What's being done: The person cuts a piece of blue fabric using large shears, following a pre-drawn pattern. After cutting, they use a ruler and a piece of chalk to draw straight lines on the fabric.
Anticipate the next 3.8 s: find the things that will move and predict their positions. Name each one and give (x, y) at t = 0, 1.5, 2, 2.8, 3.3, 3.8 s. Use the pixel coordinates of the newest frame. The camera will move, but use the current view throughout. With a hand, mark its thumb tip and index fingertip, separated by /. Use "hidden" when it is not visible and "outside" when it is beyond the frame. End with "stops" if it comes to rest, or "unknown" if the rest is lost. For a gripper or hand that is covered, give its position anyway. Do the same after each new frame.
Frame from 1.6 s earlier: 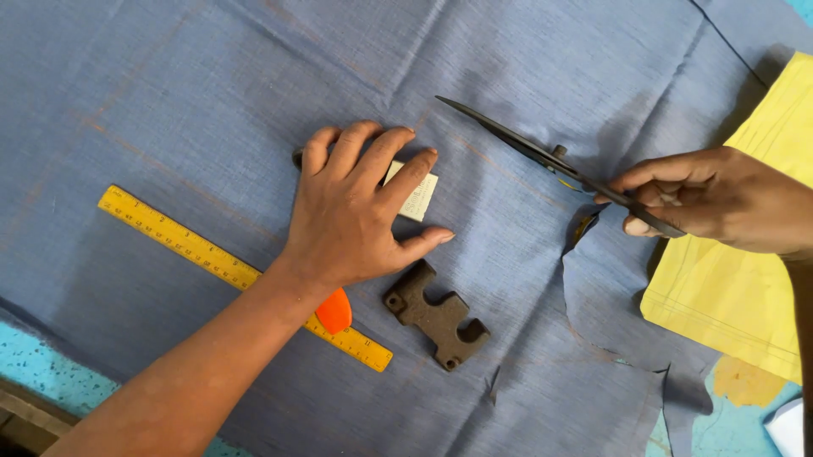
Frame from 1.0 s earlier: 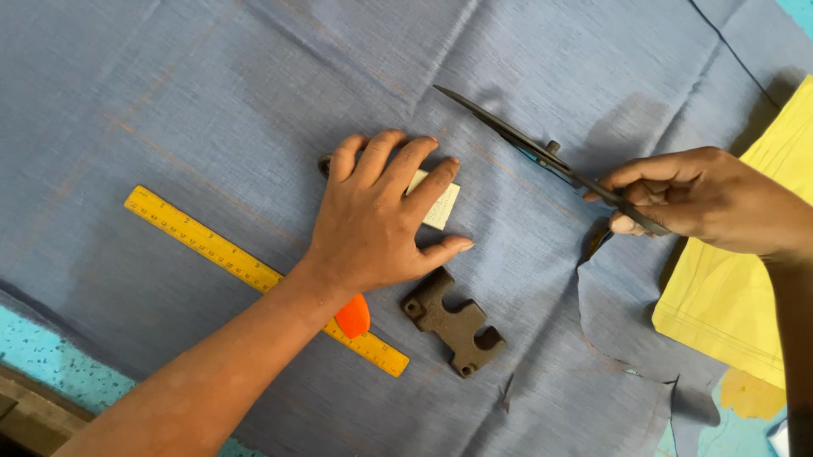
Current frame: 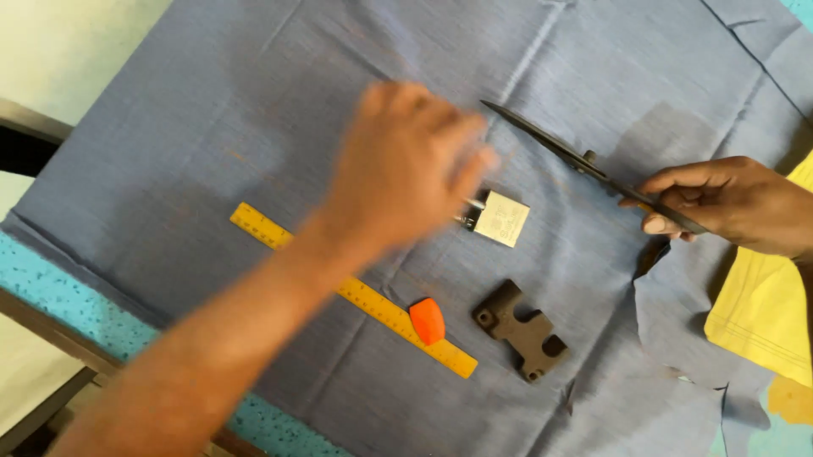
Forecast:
large black shears: (586, 166) (541, 145) (523, 127) (491, 99) (482, 93) (479, 88)
left hand: (495, 148)/(479, 125) (371, 85)/outside (369, 83)/outside (371, 88)/outside (374, 94)/outside (376, 97)/outside
right hand: (650, 227)/(627, 203) (607, 189)/(584, 176) (583, 168)/(558, 165) (546, 151)/(527, 142) (536, 151)/(519, 135) (528, 145)/(516, 134)

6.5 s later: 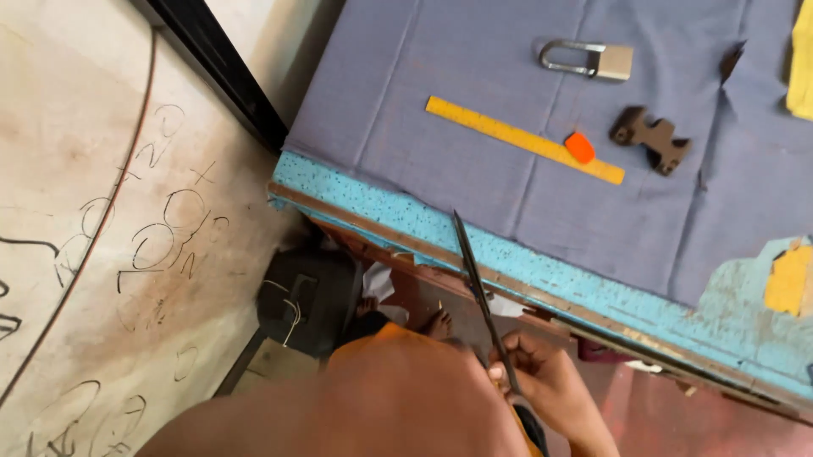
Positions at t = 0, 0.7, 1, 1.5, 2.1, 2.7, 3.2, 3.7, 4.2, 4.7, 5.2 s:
large black shears: (479, 292) (381, 274) (350, 242) (344, 223) (343, 213) (350, 211) (363, 181) (371, 155) (379, 126) (384, 107) (392, 89)
large blue fabric sheet: (349, 83) (326, 83) (322, 74) (323, 64) (326, 56) (331, 55) (331, 44) (336, 35) (345, 30) (350, 20) (350, 6)
left hand: (455, 388)/(450, 417) (339, 170)/(347, 160) (340, 166)/(343, 160) (342, 151)/(343, 159) (341, 145)/(340, 157) (341, 148)/(344, 156) (342, 154)/(343, 155) (345, 148)/(345, 150) (347, 155)/(345, 155) stops
right hand: (492, 372)/(500, 370) (371, 342)/(381, 348) (313, 284)/(328, 298) (296, 255)/(315, 275) (293, 240)/(316, 264) (305, 237)/(319, 263) (318, 209)/(328, 239) (332, 182)/(340, 215) (343, 148)/(346, 182) (350, 121)/(350, 163) (364, 101)/(362, 141)

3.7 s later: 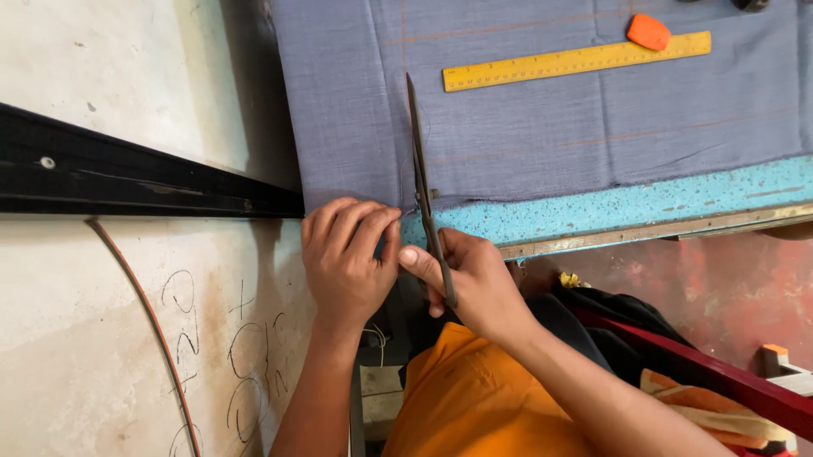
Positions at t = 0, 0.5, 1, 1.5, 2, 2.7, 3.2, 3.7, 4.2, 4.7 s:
large black shears: (423, 196) (417, 160) (410, 132) (407, 104) (407, 71) (405, 10) outside outside outside outside
large blue fabric sheet: (343, 102) (339, 79) (338, 61) (328, 42) (330, 31) (326, 16) (319, 15) (317, 11) (315, 2) outside
right hand: (402, 254)/(429, 283) (394, 211)/(416, 245) (381, 175)/(406, 219) (383, 140)/(404, 187) (381, 102)/(404, 153) (372, 33)/(400, 93) outside/(404, 61) outside/(412, 35) outside/(421, 26) outside/(452, 13)

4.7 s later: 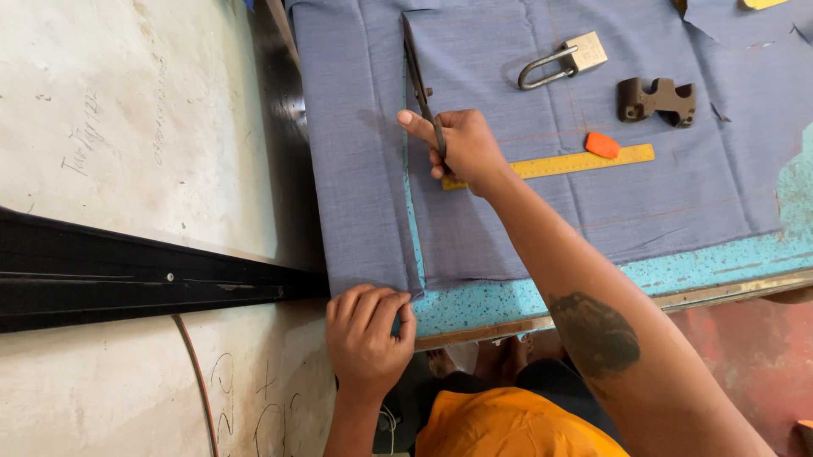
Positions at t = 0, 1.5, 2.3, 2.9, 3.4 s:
large black shears: (420, 93) (431, 68) (549, 66) outside outside
large blue fabric sheet: (353, 146) (356, 132) (377, 104) (382, 67) (385, 69)
left hand: (399, 297)/(405, 298) (401, 300)/(405, 301) (401, 295)/(407, 292) (394, 266)/(376, 245) (397, 260)/(384, 241)
right hand: (398, 113)/(449, 140) (395, 86)/(447, 115) (537, 105)/(594, 101) (554, 7)/outside (522, 14)/outside

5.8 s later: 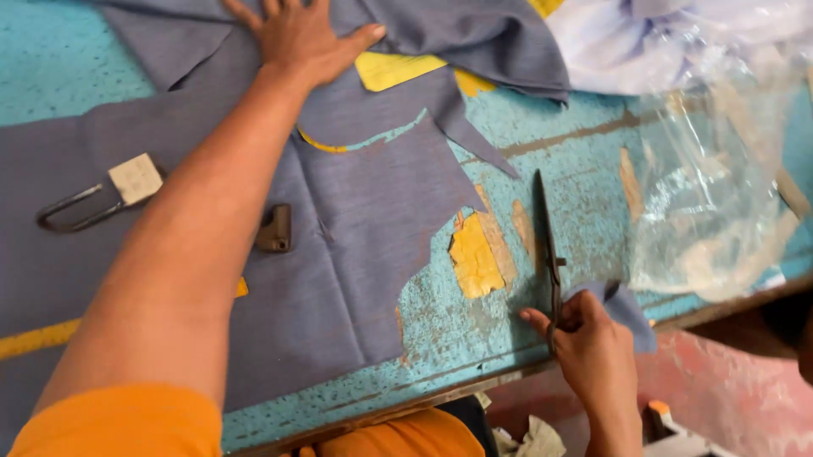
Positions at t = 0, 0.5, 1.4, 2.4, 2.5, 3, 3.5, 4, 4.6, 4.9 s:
yellow ruler: (57, 334) (57, 334) (89, 328) outside outside (116, 356) (258, 335) (294, 313) (311, 319) (306, 323)
orange tailor's chalk: (185, 281) (185, 281) (185, 281) (185, 281) (185, 281) (250, 371) (453, 419) (365, 400) (276, 388) (278, 386)
dark notched metal weight: (274, 230) (274, 230) (252, 209) (264, 215) stops
large blue fabric sheet: (406, 25) (322, 46) (115, 96) (115, 96) (115, 96) hidden hidden hidden hidden hidden
blue fabric pattern piece: (260, 273) (260, 273) (260, 273) (260, 273) (260, 273) (260, 273) (260, 273) (260, 273) (260, 273) (155, 305)
right hand: (526, 315)/(572, 329) (533, 313)/(566, 296) (262, 235)/(260, 192) (191, 277)/(200, 238) (177, 294)/(181, 262) (244, 369)/(268, 373) (455, 432)/(462, 418) (369, 411)/(378, 410) (267, 391)/(284, 384) (267, 389)/(292, 379)

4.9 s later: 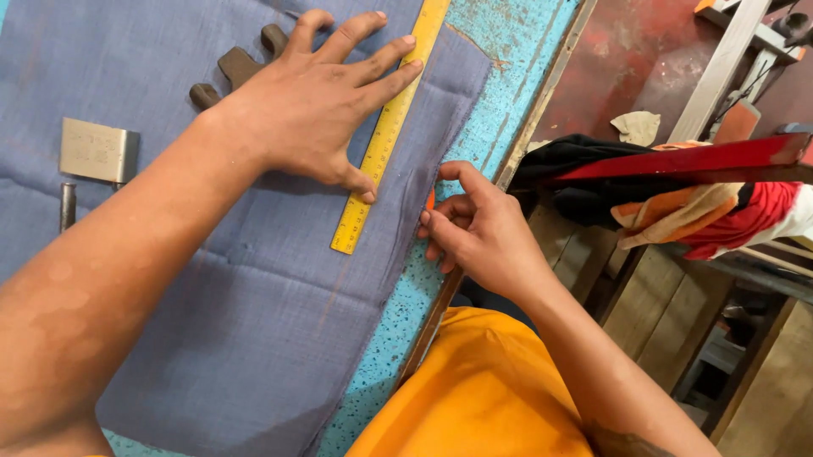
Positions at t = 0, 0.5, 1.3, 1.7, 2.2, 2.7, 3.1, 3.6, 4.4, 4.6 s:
yellow ruler: (393, 117) (390, 127) (387, 136) (370, 182) (347, 240) (350, 243) (325, 298) (306, 333) (301, 340) (291, 339)
orange tailor's chalk: (429, 203) hidden hidden hidden hidden hidden hidden hidden outside outside
blue fabric pattern piece: (254, 222) (259, 230) (269, 241) (266, 239) (202, 215) (192, 234) (176, 285) (183, 303) (182, 297) (245, 245)
left hand: (372, 202)/(417, 64) (368, 208)/(419, 60) (360, 217)/(422, 60) unknown
right hand: (423, 213)/(433, 188) (446, 128)/(438, 95) (458, 92)/(443, 53) (388, 224)/(393, 206) (395, 218)/(397, 187) (351, 323)/(347, 300) (342, 336)/(351, 319) (346, 337)/(344, 320) outside outside/(326, 445)

